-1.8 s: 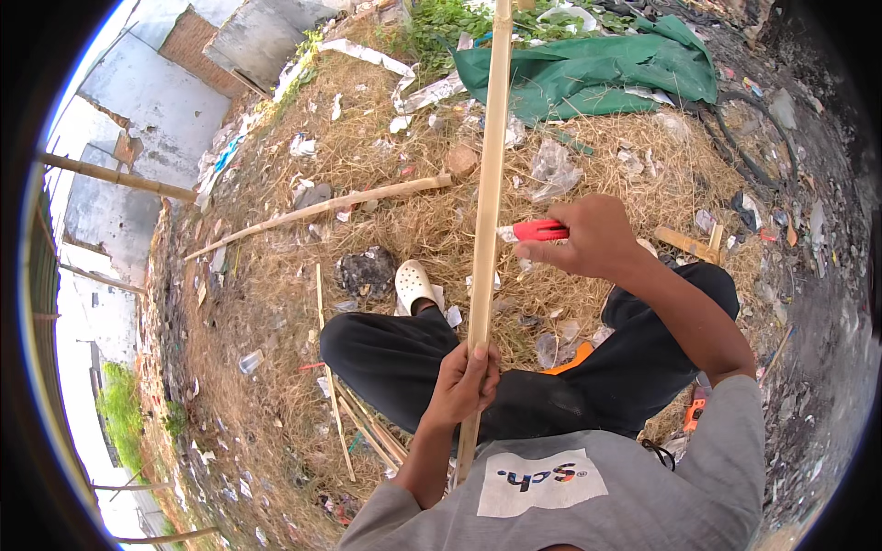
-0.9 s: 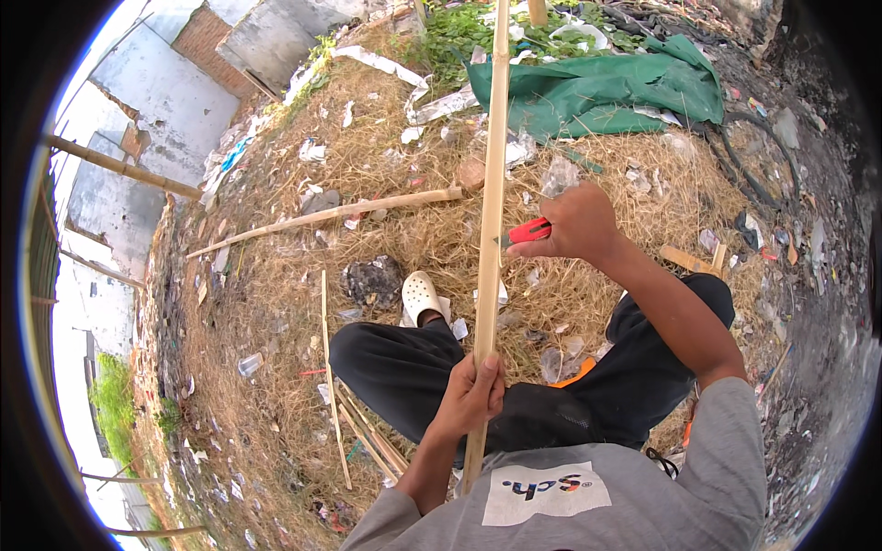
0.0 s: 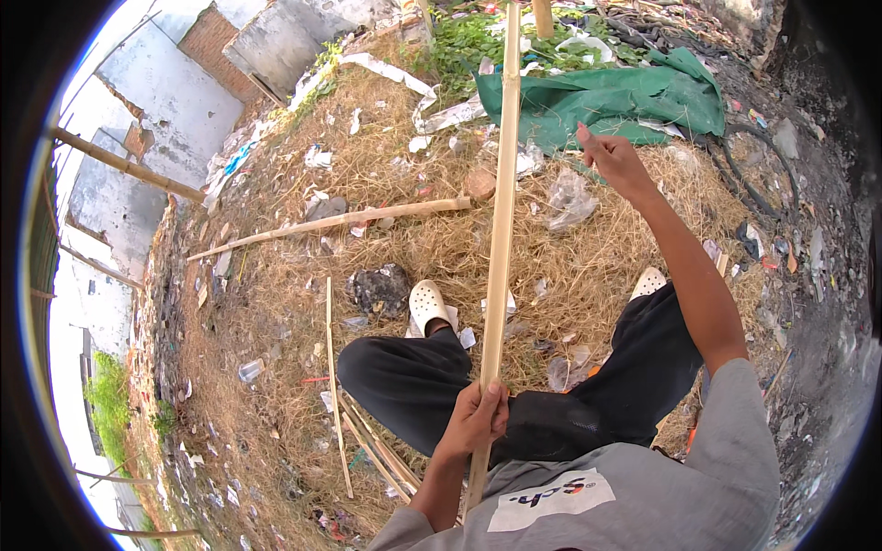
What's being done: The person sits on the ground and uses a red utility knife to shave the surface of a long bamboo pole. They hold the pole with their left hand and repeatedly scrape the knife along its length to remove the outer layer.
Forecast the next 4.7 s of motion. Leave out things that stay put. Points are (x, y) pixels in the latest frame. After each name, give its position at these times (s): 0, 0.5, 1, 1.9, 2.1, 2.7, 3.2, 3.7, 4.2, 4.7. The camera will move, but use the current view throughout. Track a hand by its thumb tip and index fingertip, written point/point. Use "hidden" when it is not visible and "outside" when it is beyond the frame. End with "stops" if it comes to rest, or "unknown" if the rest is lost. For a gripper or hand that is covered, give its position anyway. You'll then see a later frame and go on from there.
long bamboo strip: (500, 255) (519, 235) (512, 251) (532, 255) (529, 255) (572, 267) (525, 265) (524, 263) (531, 267) (568, 272)
red utility knife: (587, 134) (541, 173) (550, 253) (558, 269) (555, 260) (641, 141) (552, 286) (556, 264) (568, 233) (623, 147)
left hand: (494, 380)/(504, 397) (503, 323)/(520, 332) (508, 332)/(521, 345) (526, 350)/(528, 370) (523, 347)/(526, 366) (544, 388)/(546, 401) (517, 355)/(528, 370) (516, 356)/(523, 373) (523, 362)/(527, 379) (540, 389)/(543, 402)
right hand: (576, 132)/(593, 167) (511, 187)/(527, 200) (540, 273)/(562, 259) (541, 297)/(584, 260) (540, 286)/(582, 250) (620, 132)/(642, 159) (533, 316)/(578, 287) (535, 288)/(582, 266) (546, 258)/(590, 235) (600, 144)/(632, 161)

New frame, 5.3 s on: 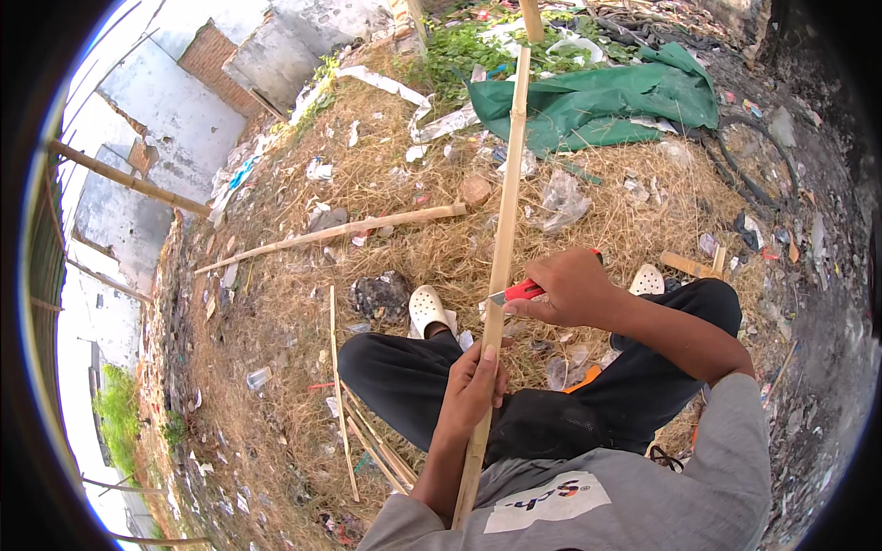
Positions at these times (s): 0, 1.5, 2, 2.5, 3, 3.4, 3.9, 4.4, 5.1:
long bamboo strip: (500, 275) (550, 282) (507, 291) (519, 270) (519, 288) (527, 286) (536, 292) (524, 293) (531, 284)
red utility knife: (525, 291) (591, 165) (530, 307) (531, 288) (535, 277) (547, 246) (568, 202) (573, 202) (576, 199)
left hand: (491, 346)/(510, 341) (517, 405)/(533, 393) (485, 371)/(508, 359) (493, 365)/(514, 352) (496, 377)/(511, 359) (501, 386)/(516, 368) (506, 394)/(523, 376) (491, 395)/(518, 385) (493, 398)/(517, 387)
right hand: (509, 316)/(547, 287) (568, 165)/(601, 177) (514, 330)/(554, 302) (513, 310)/(557, 284) (518, 283)/(560, 267) (528, 259)/(564, 251) (547, 213)/(580, 206) (551, 219)/(586, 208) (555, 212)/(589, 211)

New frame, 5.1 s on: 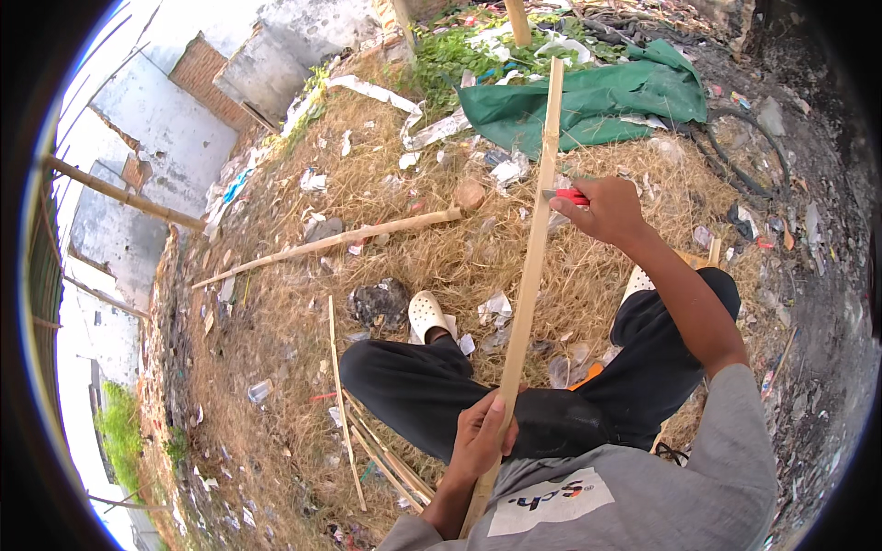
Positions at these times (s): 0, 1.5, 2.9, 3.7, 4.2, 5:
long bamboo strip: (531, 282) (543, 291) (518, 293) (544, 275) (491, 262) (505, 259)
red utility knife: (571, 197) (589, 172) (643, 146) (590, 161) (529, 310) (536, 279)
left hand: (499, 398)/(522, 385) (505, 415)/(525, 401) (492, 391)/(519, 384) (514, 396)/(529, 403) (501, 345)/(514, 356) (512, 357)/(520, 373)
right hand: (551, 210)/(584, 209) (563, 185)/(591, 173) (620, 146)/(648, 170) (559, 155)/(572, 180) (513, 337)/(553, 305) (520, 311)/(559, 271)

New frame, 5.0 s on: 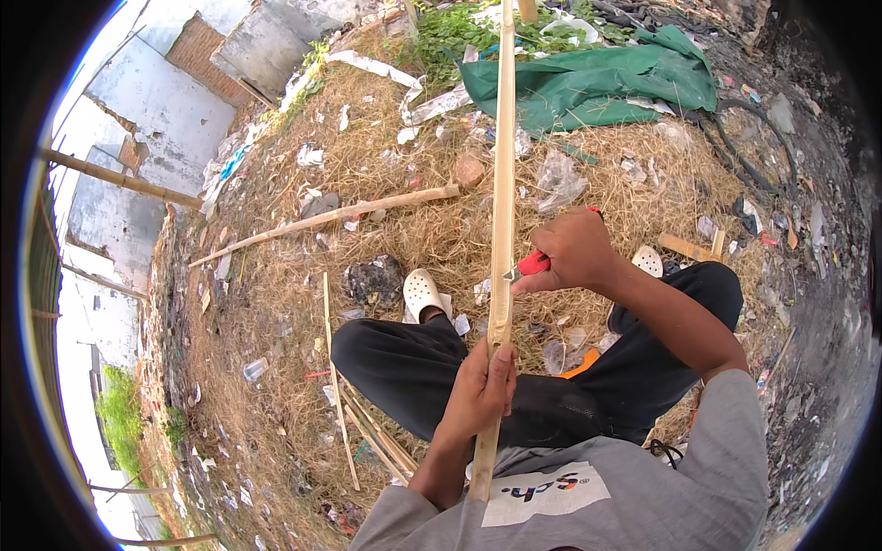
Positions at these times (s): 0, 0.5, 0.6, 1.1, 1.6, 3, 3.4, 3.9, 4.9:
long bamboo strip: (503, 241) (504, 243) (511, 248) (515, 257) (508, 244) (519, 261) (490, 244) (509, 246) (504, 242)
red utility knife: (535, 263) (536, 245) (545, 220) (563, 210) (533, 274) (584, 178) (525, 299) (544, 250) (536, 263)
left hand: (506, 345)/(514, 361) (505, 350)/(511, 364) (507, 362)/(515, 375) (506, 371)/(515, 383) (507, 354)/(515, 367) (496, 396)/(506, 405) (496, 357)/(504, 366) (510, 368)/(513, 378) (507, 368)/(507, 374)
right hand: (517, 296)/(559, 256) (518, 272)/(561, 237) (525, 243)/(569, 218) (539, 227)/(577, 214) (515, 290)/(556, 264) (561, 183)/(593, 190) (510, 320)/(549, 288) (522, 268)/(567, 242) (514, 289)/(561, 256)

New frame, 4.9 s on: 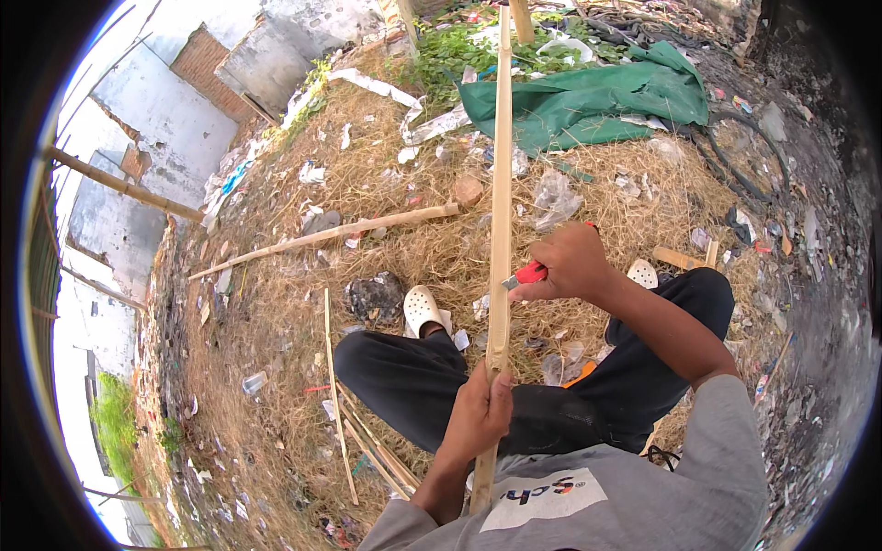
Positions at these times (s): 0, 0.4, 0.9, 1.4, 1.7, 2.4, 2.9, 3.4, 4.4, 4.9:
long bamboo strip: (502, 255) (514, 256) (551, 274) (507, 254) (515, 255) (520, 264) (503, 266) (514, 263) (519, 247) (541, 191)
red utility knife: (532, 274) (549, 221) (597, 157) (535, 274) (540, 262) (559, 205) (553, 254) (538, 291) (569, 226) (570, 181)
left hand: (506, 374)/(506, 381) (513, 381)/(513, 388) (513, 403)/(513, 411) (506, 372)/(509, 378) (509, 381)/(511, 386) (507, 398)/(508, 408) (496, 387)/(505, 396) (503, 374)/(518, 386) (515, 376)/(518, 382) (434, 279)/(413, 251)
right hand: (512, 299)/(556, 268) (527, 241)/(567, 228) (563, 163)/(590, 176) (516, 288)/(557, 268) (519, 274)/(558, 257) (541, 209)/(579, 207) (532, 270)/(569, 255) (518, 305)/(560, 278) (538, 231)/(553, 247) (539, 179)/(557, 201)

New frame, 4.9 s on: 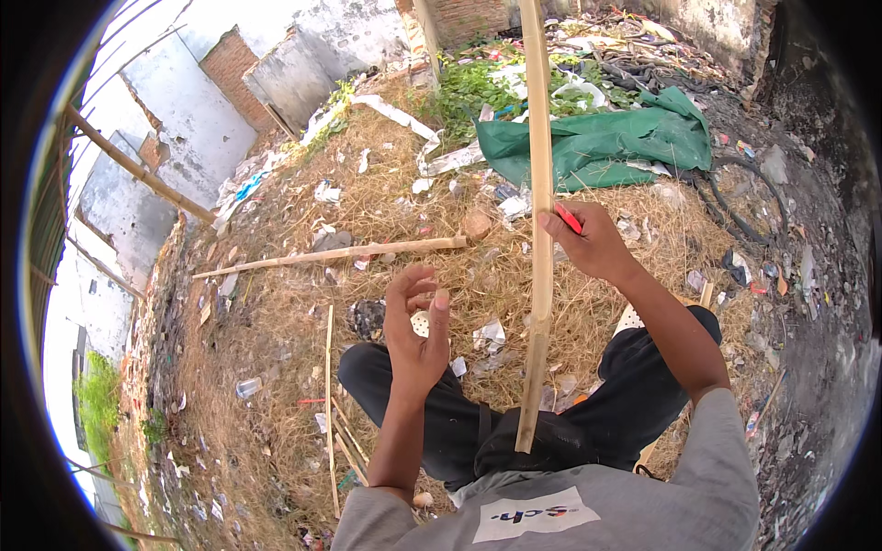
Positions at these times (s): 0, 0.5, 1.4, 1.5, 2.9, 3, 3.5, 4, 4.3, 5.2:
long bamboo strip: (543, 227) (382, 90) (573, 249) (574, 252) (535, 281) (534, 282) (529, 288) (540, 301) (543, 322) (518, 291)
red utility knife: (569, 219) (572, 197) (616, 215) (616, 215) (556, 290) (556, 289) (553, 287) (581, 226) (662, 148) (543, 290)
left hand: (444, 297)/(427, 271) (395, 184)/(353, 115) (487, 387)/(495, 392) (488, 389)/(497, 393) (520, 354)/(522, 333) (520, 360)/(515, 337) (513, 379)/(513, 358) (510, 409)/(519, 394) (496, 438)/(509, 427) (503, 363)/(509, 346)
right hand: (542, 217)/(557, 237) (579, 203)/(569, 190) (593, 203)/(599, 222) (590, 205)/(598, 223) (538, 304)/(576, 295) (538, 301)/(576, 290) (537, 295)/(574, 281) (566, 239)/(599, 228) (635, 137)/(655, 169) (525, 305)/(567, 287)

